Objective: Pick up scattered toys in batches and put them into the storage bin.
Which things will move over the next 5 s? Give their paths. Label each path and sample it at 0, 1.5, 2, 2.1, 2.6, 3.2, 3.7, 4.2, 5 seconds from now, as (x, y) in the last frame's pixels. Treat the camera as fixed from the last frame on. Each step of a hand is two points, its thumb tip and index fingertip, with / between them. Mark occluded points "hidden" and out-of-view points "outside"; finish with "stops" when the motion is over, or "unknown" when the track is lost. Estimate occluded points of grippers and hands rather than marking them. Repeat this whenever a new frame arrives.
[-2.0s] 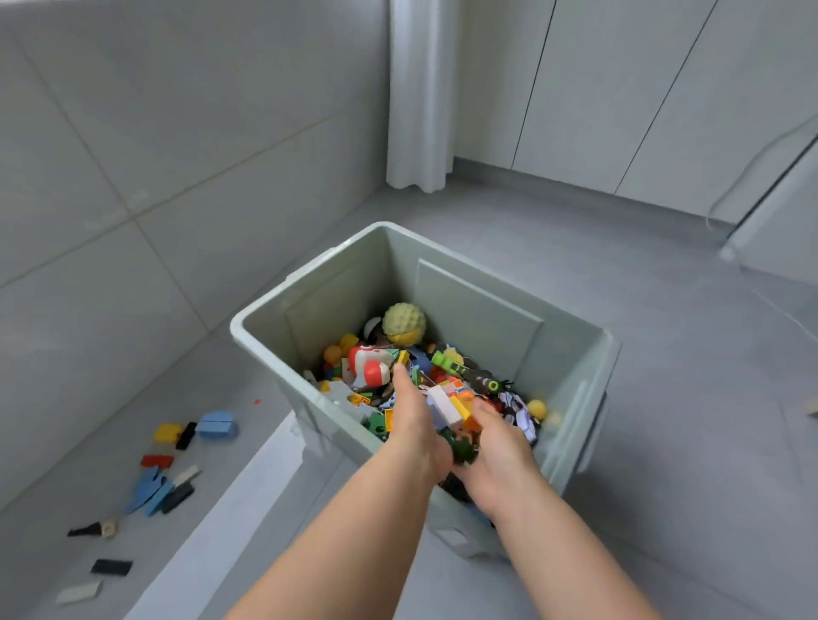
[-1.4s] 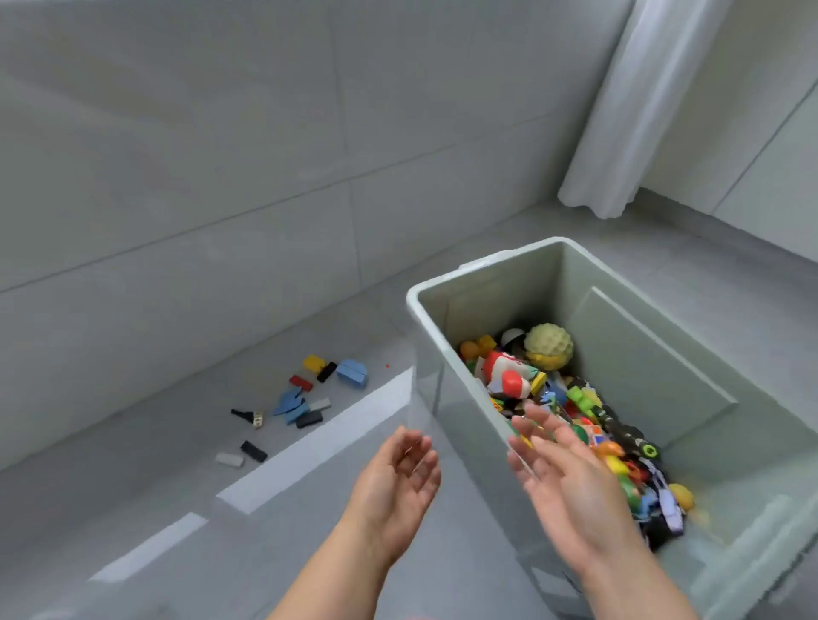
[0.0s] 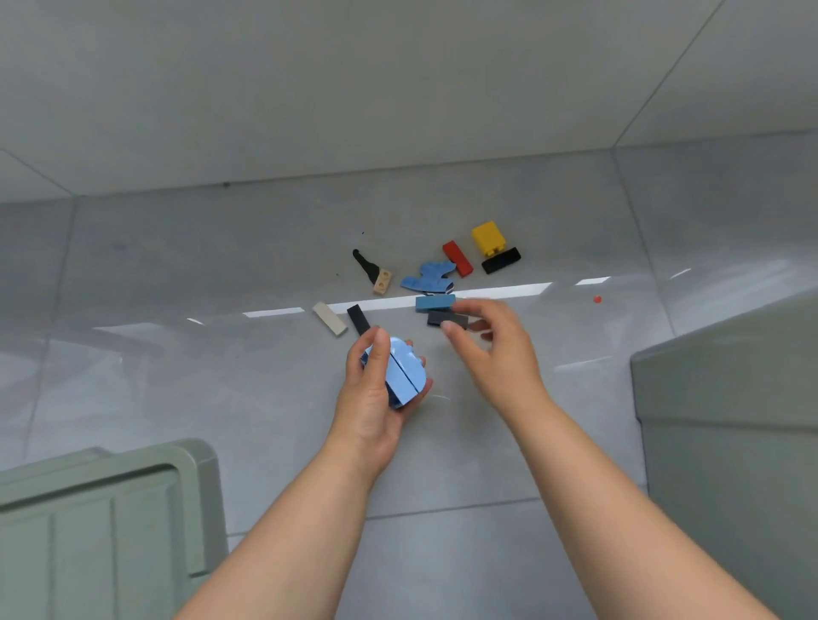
light blue rounded block: (400, 371) (371, 365) (325, 382) (321, 383) (309, 385) (289, 366) (311, 370) (335, 351) (352, 349)
bunch of blue, white and black bricks: (444, 311) (356, 390) (316, 413) (312, 414) (305, 423) (281, 408) (297, 412) (319, 400) (344, 397)
dark gray flat brick: (359, 320) (359, 320) (360, 326) (349, 318) (302, 410) (282, 392) (301, 394) (317, 385) (345, 387)
white flat brick: (330, 318) (330, 318) (330, 318) (330, 318) (330, 318) (272, 408) (289, 411) (310, 399) (337, 397)
black and tan toy piece: (372, 272) (372, 272) (372, 272) (372, 272) (372, 272) (372, 272) (368, 293) (330, 372) (349, 372)
blue flat jagged toy piece: (429, 277) (429, 277) (429, 277) (429, 277) (429, 277) (429, 277) (429, 277) (429, 277) (378, 342)
left hand: (383, 329)/(391, 328) (326, 355)/(363, 336) (273, 371)/(310, 347) (259, 371)/(303, 348) (264, 374)/(297, 350) (238, 367)/(274, 335) (248, 360)/(294, 334) (292, 342)/(321, 324) (306, 341)/(346, 323)
right hand: (442, 323)/(450, 299) (346, 387)/(366, 363) (363, 335)/(366, 308) (351, 334)/(356, 304) (319, 329)/(329, 294) (314, 341)/(323, 319) (376, 304)/(370, 303) (405, 295)/(415, 276) (367, 336)/(355, 314)

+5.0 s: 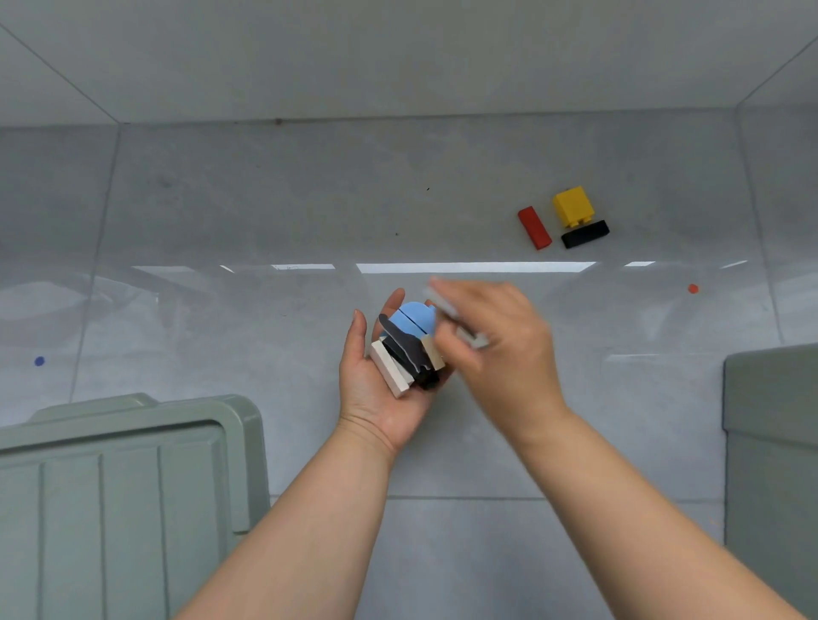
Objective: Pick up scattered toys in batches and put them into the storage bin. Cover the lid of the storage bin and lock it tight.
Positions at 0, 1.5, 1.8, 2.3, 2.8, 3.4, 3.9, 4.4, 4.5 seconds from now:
light blue rounded block: (413, 320) (427, 345) (446, 356) (432, 363) hidden hidden hidden hidden hidden
black and tan toy piece: (410, 345) (405, 353) (408, 361) (389, 368) hidden hidden hidden hidden hidden
blue flat jagged toy piece: (454, 317) (390, 391) (391, 394) (375, 401) hidden hidden hidden hidden hidden
bunch of yellow, red and black bricks: (567, 217) (468, 384) (429, 406) (416, 408) hidden hidden hidden hidden hidden
left hand: (367, 307)/(410, 291) (384, 339)/(425, 319) (390, 351)/(435, 326) (369, 351)/(413, 327) unknown
right hand: (446, 310)/(431, 284) (429, 407)/(465, 325) (430, 417)/(456, 345) (493, 377)/(523, 318) unknown

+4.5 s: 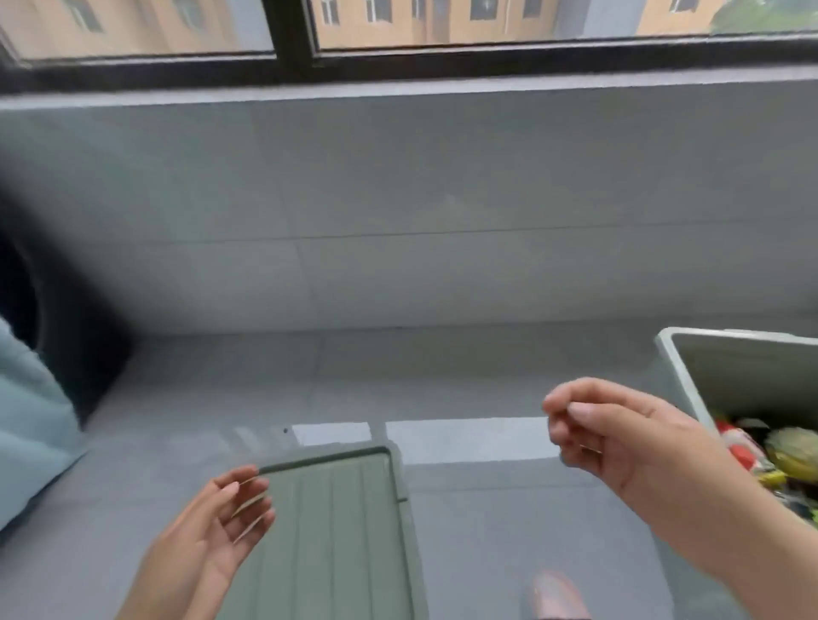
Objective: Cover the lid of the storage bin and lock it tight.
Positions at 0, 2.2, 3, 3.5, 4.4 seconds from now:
green ribbed bin lid: (326, 539) outside outside outside outside
left hand: (237, 488)/(261, 487) outside outside/(779, 565) (805, 614)/(747, 565) outside
right hand: (565, 441)/(550, 433) outside outside outside outside

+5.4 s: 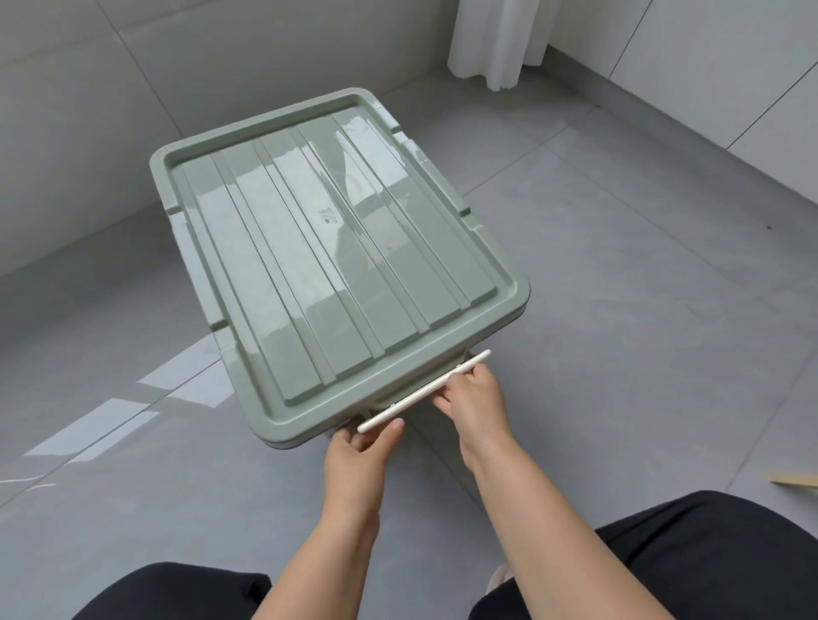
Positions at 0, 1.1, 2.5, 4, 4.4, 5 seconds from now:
green plastic storage bin: (383, 399) (383, 399) (337, 346) (303, 307) (311, 307) (285, 311)
green ribbed bin lid: (332, 249) (332, 249) (363, 255) (300, 232) (310, 236) (307, 235)
left hand: (398, 417)/(389, 414) (401, 390)/(388, 362) (370, 381)/(354, 385) (95, 300)/(92, 307) (89, 304)/(87, 296) (95, 305)/(92, 301)
right hand: (447, 380)/(440, 363) (439, 367)/(428, 334) (446, 366)/(475, 352) (120, 418)/(161, 362) (108, 420)/(153, 368) (65, 283)/(95, 238)

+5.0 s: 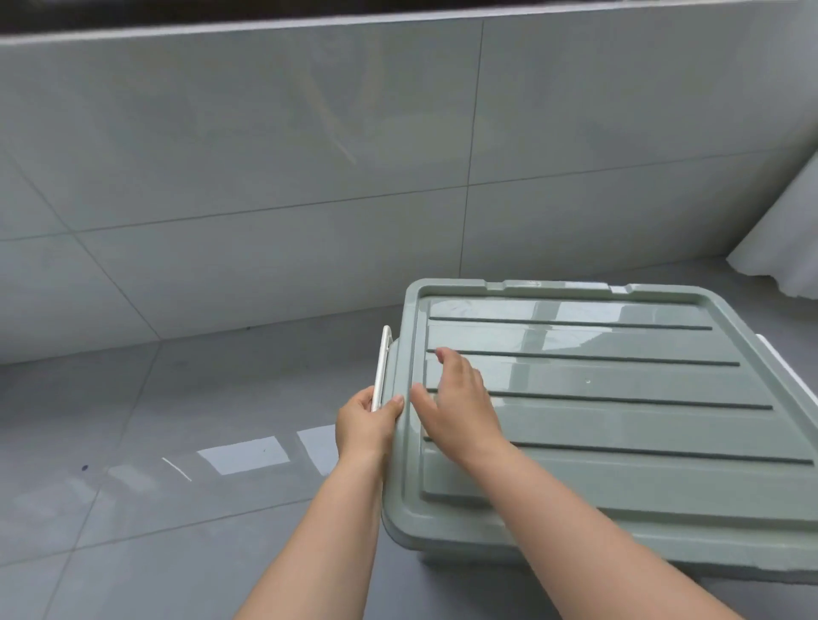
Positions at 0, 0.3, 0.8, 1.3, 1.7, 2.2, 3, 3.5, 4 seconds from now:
green plastic storage bin: (588, 505) (588, 505) (588, 505) (588, 505) (607, 507) (581, 495) (433, 413) (413, 375) (409, 362)
green ribbed bin lid: (594, 403) (594, 403) (594, 403) (594, 403) (561, 407) (541, 397) (408, 326) (393, 295) (392, 277)
left hand: (401, 398)/(402, 394) (414, 396)/(404, 386) (423, 413)/(411, 387) (419, 421)/(420, 383) (432, 421)/(408, 386) (403, 445)/(379, 425) (309, 462)/(267, 379) (298, 391)/(289, 360) (301, 356)/(290, 329)
right hand: (411, 378)/(437, 344) (373, 340)/(418, 299) (389, 341)/(413, 314) (400, 356)/(416, 326) outside/(805, 440) outside (548, 393)/(549, 354) (515, 340)/(524, 311) (503, 319)/(513, 300)

